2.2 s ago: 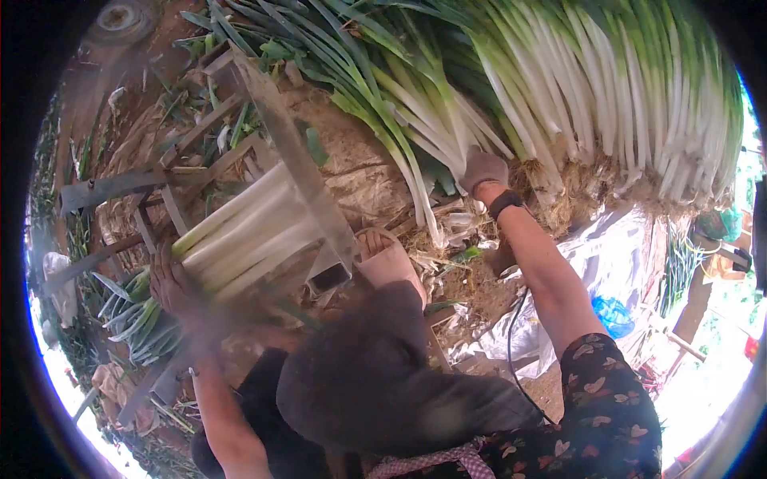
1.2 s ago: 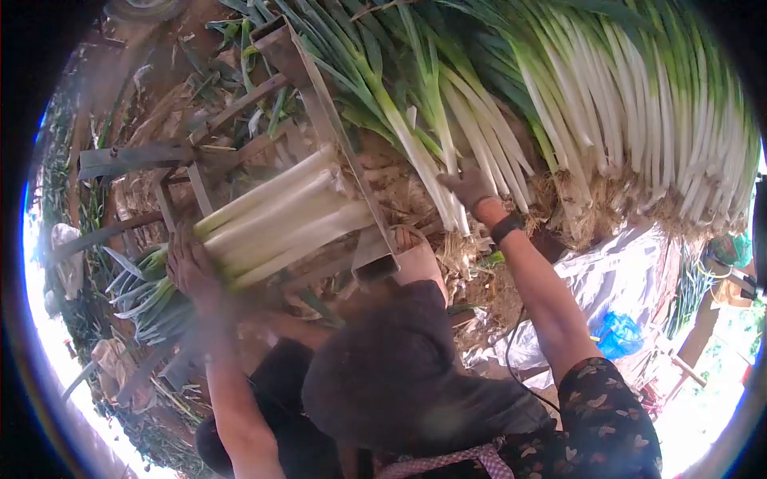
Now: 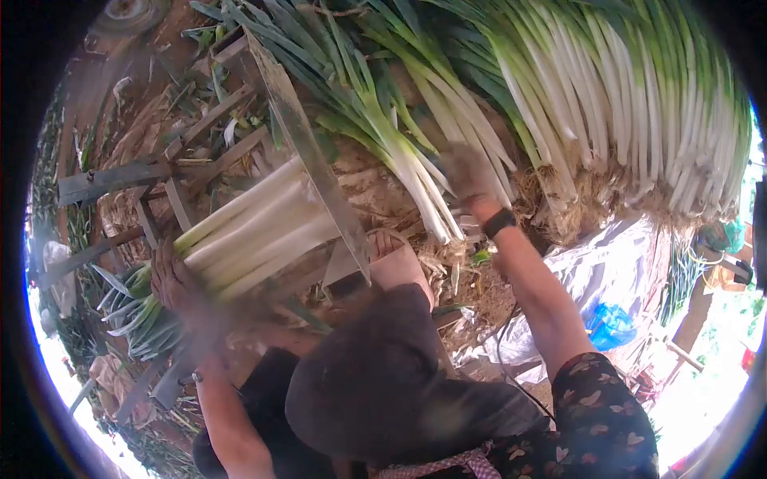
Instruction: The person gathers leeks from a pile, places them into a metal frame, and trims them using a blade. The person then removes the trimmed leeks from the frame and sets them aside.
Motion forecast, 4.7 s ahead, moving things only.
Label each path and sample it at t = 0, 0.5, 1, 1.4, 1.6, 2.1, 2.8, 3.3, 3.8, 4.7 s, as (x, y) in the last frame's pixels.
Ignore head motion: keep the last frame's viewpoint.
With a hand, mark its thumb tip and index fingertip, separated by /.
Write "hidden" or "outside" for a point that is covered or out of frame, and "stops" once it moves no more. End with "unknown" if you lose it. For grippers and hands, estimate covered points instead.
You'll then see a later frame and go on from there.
bunch of long leeks: (453, 105) (451, 109) (442, 104) (447, 113) (451, 117) (583, 172) (593, 154) (509, 123) (479, 122) hidden
left hand: (173, 262)/(166, 240) (174, 261)/(166, 239) (174, 262)/(164, 243) (114, 346)/(100, 326) unknown
right hand: (443, 168)/(447, 148) (478, 155)/(492, 138) (469, 183)/(489, 153) (466, 192)/(482, 163) (466, 191)/(473, 164) (520, 234)/(505, 220) (549, 203)/(554, 189) (491, 227)/(487, 198) (541, 280)/(533, 275) (646, 441)/(619, 391)

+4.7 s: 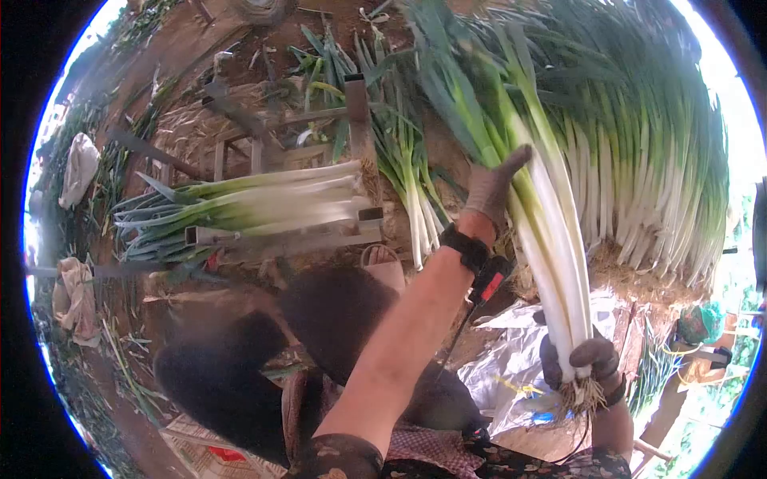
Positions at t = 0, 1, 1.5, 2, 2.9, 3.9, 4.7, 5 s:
bunch of long leeks: (530, 180) (515, 235) (544, 175) (149, 125) (220, 155) (218, 157) (236, 155) (233, 157)
left hand: (525, 149)/(520, 150) (476, 175)/(494, 177) (430, 98)/(498, 74) (137, 141)/(119, 127) (213, 155)/(200, 139) (223, 172)/(219, 161) (237, 173)/(230, 166) (239, 175)/(233, 171)
right hand: (582, 360)/(546, 321) (548, 400)/(554, 365) (578, 436)/(623, 387) (296, 154)/(272, 94) (344, 127)/(346, 119) (286, 137)/(292, 131) (285, 165)/(289, 158) (279, 162)/(284, 152)

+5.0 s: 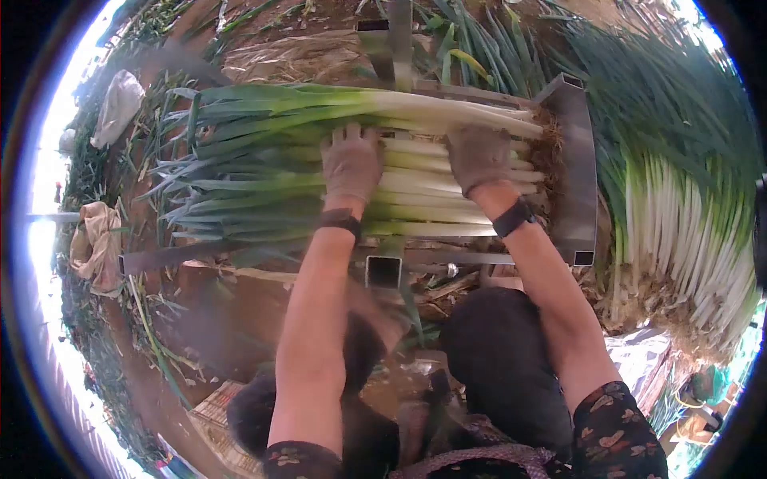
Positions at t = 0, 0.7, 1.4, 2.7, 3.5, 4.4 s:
bunch of long leeks: (374, 117) (363, 133) (362, 128) (373, 129) (369, 132) (391, 133)
left hand: (379, 144)/(368, 137) (375, 145)/(365, 126) (378, 151)/(370, 118) (377, 150)/(373, 112) (371, 132)/(363, 109) (370, 133)/(366, 124)
right hand: (449, 144)/(453, 131) (416, 163)/(422, 149) (445, 113)/(455, 95) (482, 114)/(493, 94) (485, 143)/(476, 138) (414, 198)/(427, 140)

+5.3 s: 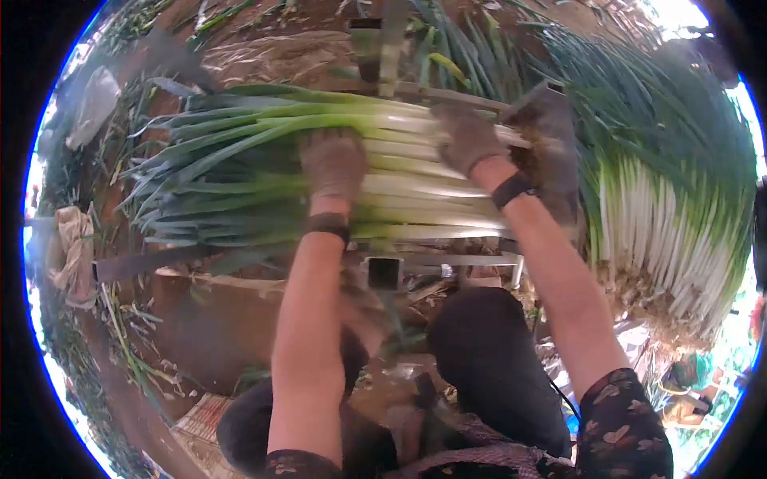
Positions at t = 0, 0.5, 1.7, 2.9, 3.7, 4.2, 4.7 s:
bunch of long leeks: (354, 122) (374, 125) (578, 179) hidden hidden hidden hidden
bunch of leafy leeks: hidden hidden (627, 225) (526, 196) (566, 195) (594, 197) (583, 192)
left hand: (358, 141)/(346, 132) (357, 130)/(345, 102) (670, 265)/(663, 254) (548, 253)/(533, 247) (589, 239)/(575, 237) (607, 225)/(605, 232) (602, 246)/(597, 247)
right hand: (442, 137)/(443, 113) (429, 141)/(441, 111) (516, 265)/(536, 251) (553, 281)/(551, 270) (581, 283)/(568, 272) (622, 269)/(617, 256) (590, 296)/(583, 289)

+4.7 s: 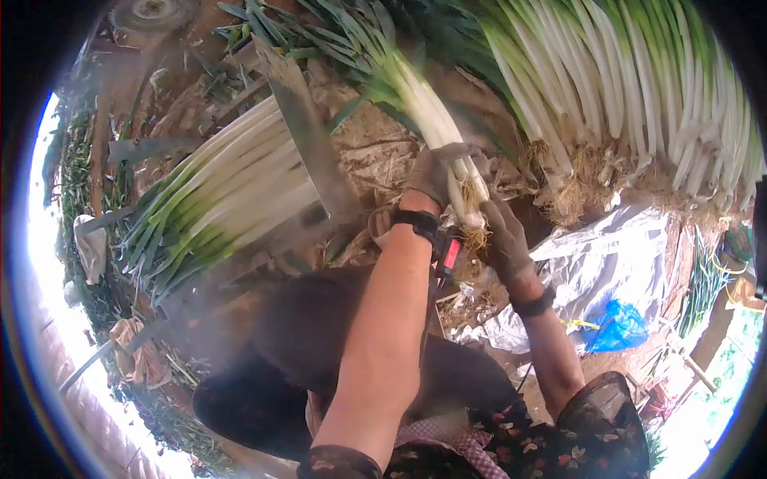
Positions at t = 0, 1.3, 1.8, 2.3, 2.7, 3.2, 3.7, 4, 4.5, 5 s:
bunch of leafy leeks: (407, 86) (404, 96) (416, 100) (427, 125) (440, 132) (479, 171) (488, 178) (487, 191) (489, 195) (510, 215)
left hand: (465, 141)/(468, 143) (468, 153)/(470, 154) (458, 126)/(464, 138) (476, 160)/(470, 158) (433, 134)/(413, 141) (434, 151)/(418, 119) (449, 165)/(441, 149) (444, 167)/(443, 151) (454, 179)/(455, 169) (425, 137)/(423, 121)
right hand: (482, 215)/(480, 204) (468, 212)/(479, 170) (474, 229)/(475, 197) (482, 263)/(484, 216) (491, 270)/(495, 230) (537, 306)/(543, 258) (545, 312)/(550, 266) (533, 327)/(537, 285) (544, 329)/(557, 283) (540, 346)/(544, 305)

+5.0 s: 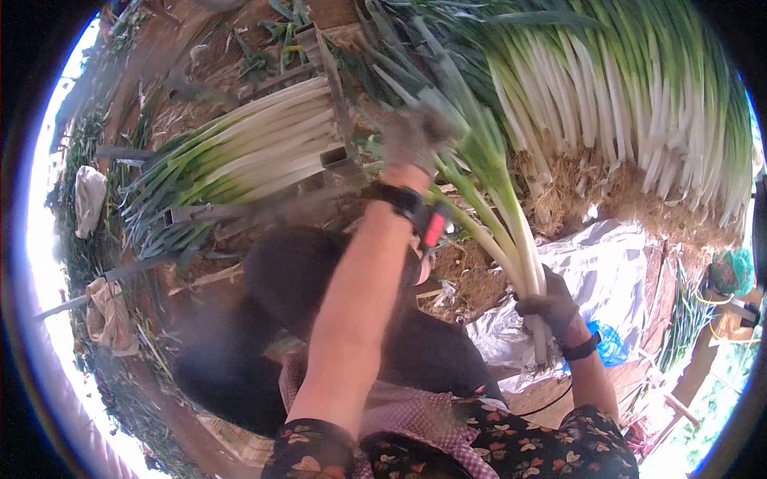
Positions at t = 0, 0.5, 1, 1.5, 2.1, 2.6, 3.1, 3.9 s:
bunch of leafy leeks: (491, 186) (482, 189) (403, 115) (127, 165) (199, 152) (203, 153) (212, 157) (197, 140)
left hand: (430, 119)/(430, 109) (498, 182)/(479, 196) (309, 76)/(347, 41) (112, 192)/(120, 173) (204, 139)/(195, 133) (188, 133)/(192, 135) (150, 179)/(147, 188) (175, 137)/(173, 122)
right hand: (519, 307)/(521, 274) (534, 307)/(519, 295) (476, 367)/(514, 305) (235, 141)/(219, 112) (248, 136)/(256, 113) (238, 137)/(247, 121) (241, 138)/(249, 120) (211, 111)/(206, 103)

